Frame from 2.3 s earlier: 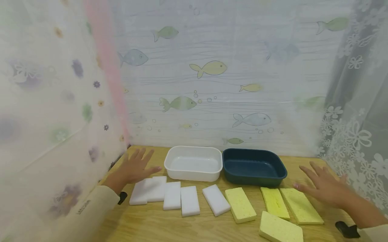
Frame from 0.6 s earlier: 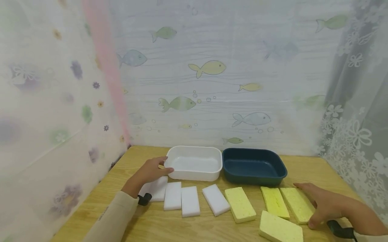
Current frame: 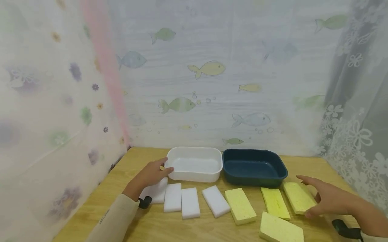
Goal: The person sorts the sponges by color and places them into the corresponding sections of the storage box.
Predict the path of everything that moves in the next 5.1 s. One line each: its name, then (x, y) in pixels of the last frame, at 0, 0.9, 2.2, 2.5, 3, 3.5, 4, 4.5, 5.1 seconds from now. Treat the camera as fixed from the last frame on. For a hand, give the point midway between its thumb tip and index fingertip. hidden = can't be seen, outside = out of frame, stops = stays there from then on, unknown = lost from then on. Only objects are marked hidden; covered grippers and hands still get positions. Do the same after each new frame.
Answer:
pale yellow sponge: (300, 198) (307, 184) (238, 156) (223, 155) (210, 152) (202, 155) (201, 161) (203, 164) (204, 165)
right hand: (298, 192) (306, 179) (235, 156) (221, 155) (207, 153) (199, 156) (200, 162) (200, 162) (205, 158)

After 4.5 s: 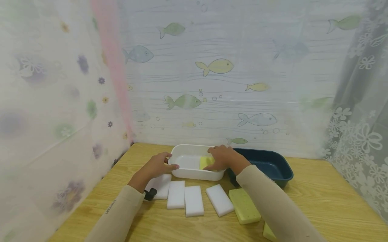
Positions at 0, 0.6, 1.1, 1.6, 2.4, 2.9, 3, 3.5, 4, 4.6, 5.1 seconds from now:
thick pale yellow sponge: (244, 206) (244, 206) (244, 206) (244, 206) (244, 206) (244, 206) (245, 205) (244, 205) (244, 205) (242, 198) (238, 189)
right hand: (204, 160) (210, 156) (221, 159) (235, 171) (248, 197) (249, 202) (249, 202) (248, 201) (249, 199) (248, 194) (243, 186)

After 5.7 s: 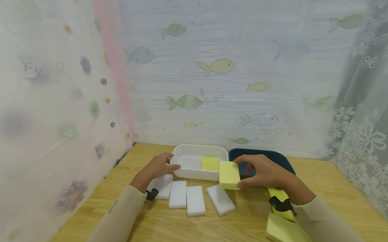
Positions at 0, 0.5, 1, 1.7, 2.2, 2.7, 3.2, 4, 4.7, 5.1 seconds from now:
thick pale yellow sponge: (229, 175) (224, 167) (218, 160) (210, 157) (203, 155) (196, 155) (192, 159) stops
right hand: (235, 173) (229, 166) (222, 160) (214, 155) (206, 154) (199, 155) (194, 159) (195, 159) (207, 159) (218, 165)

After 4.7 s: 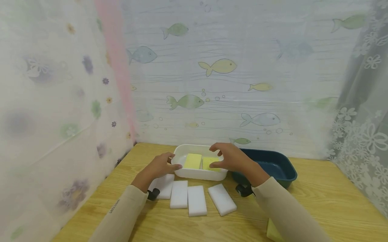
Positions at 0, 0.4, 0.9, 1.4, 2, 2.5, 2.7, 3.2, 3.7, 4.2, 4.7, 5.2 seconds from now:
right hand: (208, 159) (220, 165) (242, 174) (265, 185) (286, 192) (289, 199) (289, 200) (290, 202) stops

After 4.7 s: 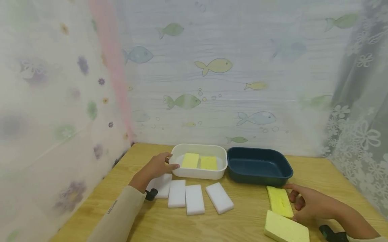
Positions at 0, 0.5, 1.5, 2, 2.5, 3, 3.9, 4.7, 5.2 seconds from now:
thin bright yellow sponge: (280, 202) (280, 202) (280, 202) (279, 201) (279, 201) (281, 200) (275, 192) (253, 174) (239, 165)
right hand: (286, 200) (285, 201) (285, 202) (285, 202) (285, 201) (285, 198) (280, 193) (258, 175) (243, 165)

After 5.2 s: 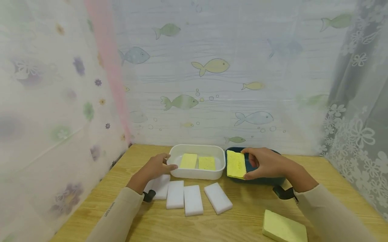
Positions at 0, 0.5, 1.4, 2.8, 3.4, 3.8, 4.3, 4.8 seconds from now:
thin bright yellow sponge: (236, 165) (224, 158) (211, 155) (206, 156) (211, 161) stops
right hand: (240, 165) (227, 160) (215, 154) (209, 156) (209, 155) (210, 155) (218, 153) (232, 167)

